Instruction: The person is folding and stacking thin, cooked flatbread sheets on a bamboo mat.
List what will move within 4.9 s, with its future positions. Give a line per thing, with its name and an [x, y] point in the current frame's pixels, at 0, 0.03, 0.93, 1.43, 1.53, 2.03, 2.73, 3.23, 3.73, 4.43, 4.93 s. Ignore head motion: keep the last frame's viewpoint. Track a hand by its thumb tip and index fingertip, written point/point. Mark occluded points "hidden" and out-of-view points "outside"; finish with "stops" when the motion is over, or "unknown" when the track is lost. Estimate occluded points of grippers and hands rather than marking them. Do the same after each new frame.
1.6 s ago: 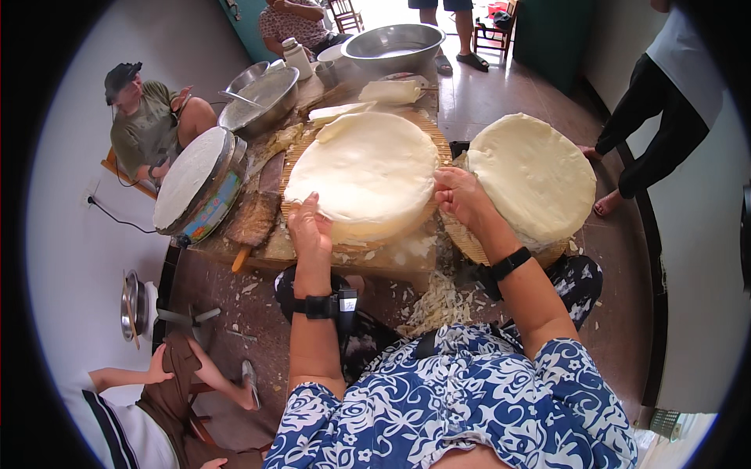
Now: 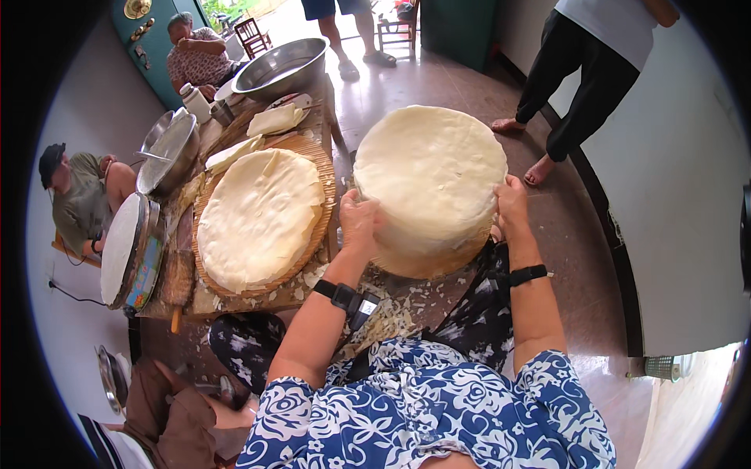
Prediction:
thin round flatbread sheet: [259, 218] [259, 218] [259, 218] [259, 218] [259, 218] [259, 218] [261, 219] [257, 215] [261, 202] [285, 214] [364, 166]
left hand: [377, 201]/[366, 190] [377, 200]/[365, 190] [377, 201]/[359, 184] [383, 208]/[366, 188] [380, 207]/[362, 186] [262, 294]/[253, 276] [243, 299]/[239, 284] [244, 297]/[241, 281] [249, 305]/[256, 288] [244, 289]/[250, 268] [286, 210]/[294, 193]
right hand: [494, 184]/[498, 173] [495, 183]/[501, 173] [487, 148]/[500, 146] [484, 159]/[485, 145] [481, 156]/[481, 144] [330, 199]/[329, 187] [315, 188]/[328, 175] [291, 177]/[294, 170] [275, 148]/[278, 135] [298, 144]/[293, 123] [451, 107]/[446, 90]

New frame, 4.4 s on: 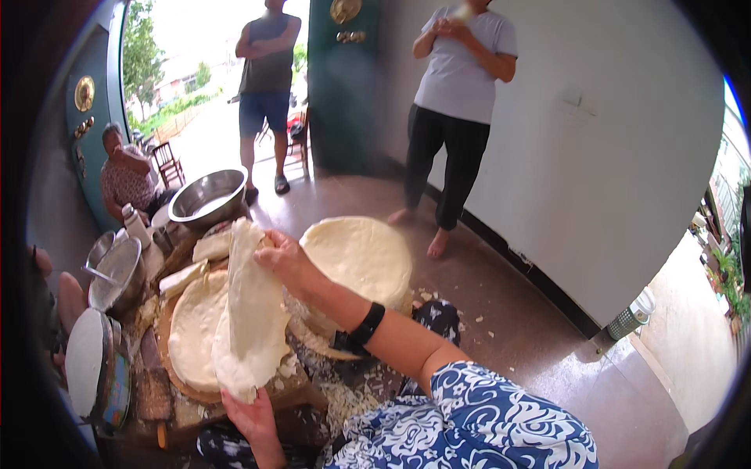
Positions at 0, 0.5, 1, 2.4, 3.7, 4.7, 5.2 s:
thin round flatbread sheet: [251, 314] [305, 264] [356, 262] [353, 267] [357, 255] stops
thin round flatbread sheet: [194, 334] [194, 334] [194, 334] [194, 334] [194, 334] [226, 322] [227, 322]
left hand: [226, 389]/[225, 371] [252, 310]/[254, 297] [317, 293]/[316, 291] [313, 292]/[288, 278] [264, 349]/[250, 337] [216, 379]/[209, 376] [218, 374]/[211, 371]
right hand: [258, 253]/[250, 239] [356, 209]/[350, 197] [404, 237]/[403, 229] [400, 239]/[401, 227] [308, 293]/[300, 284] [282, 285]/[284, 273] [269, 278]/[271, 275]

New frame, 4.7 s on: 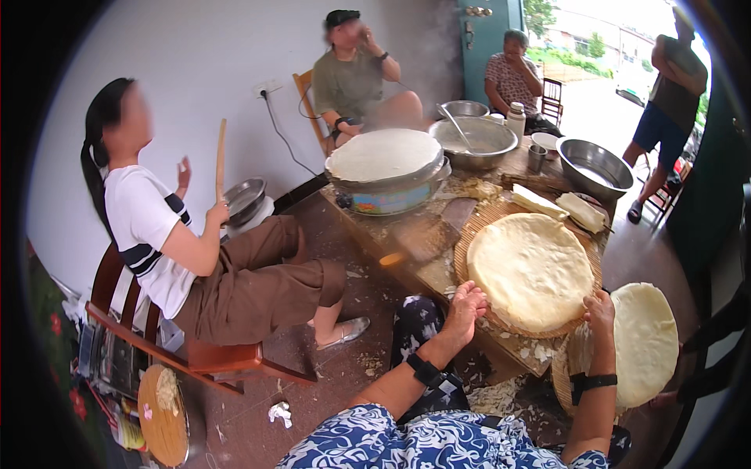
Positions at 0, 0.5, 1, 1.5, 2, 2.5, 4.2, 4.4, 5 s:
thin round flatbread sheet: [530, 270] [534, 271] [531, 268] [522, 270] [523, 271] [588, 295] [638, 347] [637, 345] [631, 337]
left hand: [481, 291]/[475, 281] [486, 290]/[479, 280] [474, 292]/[470, 284] [460, 280]/[466, 285] [482, 268]/[478, 248] [544, 296]/[546, 278] [610, 338]/[619, 320] [606, 362]/[612, 345] [604, 369]/[611, 350]
right hand: [587, 297]/[595, 289] [591, 284]/[593, 283] [586, 266]/[589, 255] [575, 298]/[578, 285] [576, 300]/[585, 280] [624, 343]/[633, 323] [659, 388]/[664, 384] [666, 354]/[676, 347] [653, 364]/[664, 352]

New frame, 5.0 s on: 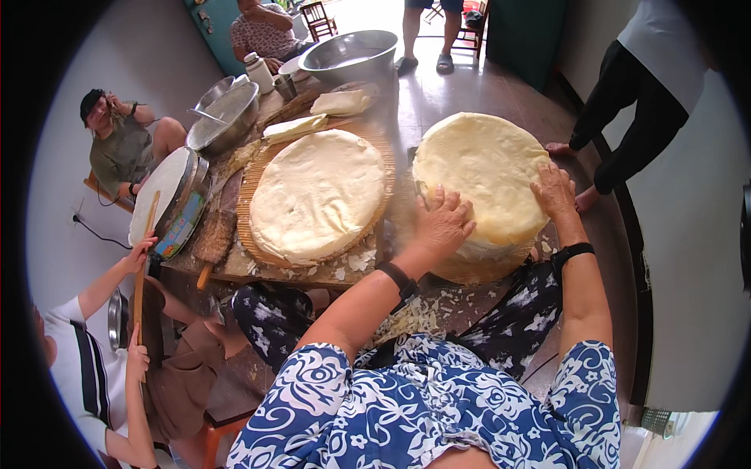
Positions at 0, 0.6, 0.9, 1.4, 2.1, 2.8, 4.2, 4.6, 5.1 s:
thin round flatbread sheet: [317, 195] [317, 195] [315, 193] [319, 196] [319, 204] [309, 198] [318, 215] [315, 216] [424, 156]
left hand: [471, 223]/[465, 201] [351, 238]/[346, 215] [322, 256]/[314, 238] [321, 257]/[317, 248] [321, 267]/[317, 257] [307, 253]/[306, 246] [295, 268]/[294, 257] [282, 260]/[286, 249] [372, 189]/[370, 166]
right hand: [536, 183]/[541, 165] [435, 192]/[430, 179] [385, 196]/[381, 186] [346, 131]/[345, 128] [330, 137]/[336, 136] [359, 237]/[349, 217] [404, 212]/[407, 205] [387, 206]/[387, 200] [523, 144]/[520, 135]

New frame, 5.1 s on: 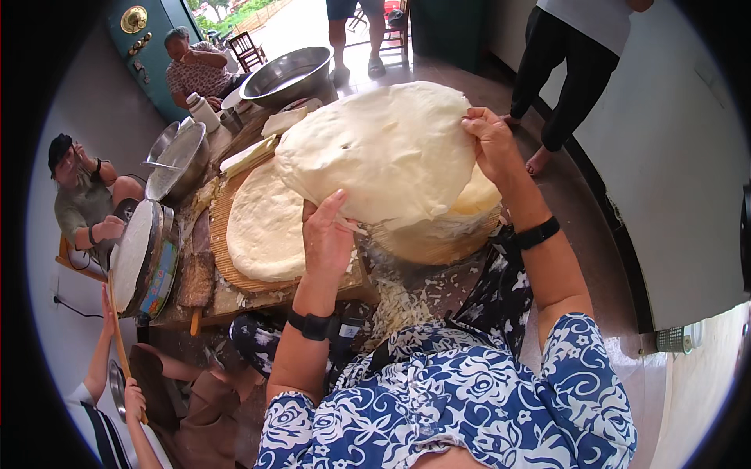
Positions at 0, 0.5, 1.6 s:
thin round flatbread sheet: [378, 152] [437, 163] [438, 167]
left hand: [338, 192]/[330, 173] [413, 200]/[416, 199] [390, 182]/[379, 164]
right hand: [465, 121]/[460, 113] [496, 147]/[495, 143] [478, 140]/[482, 126]

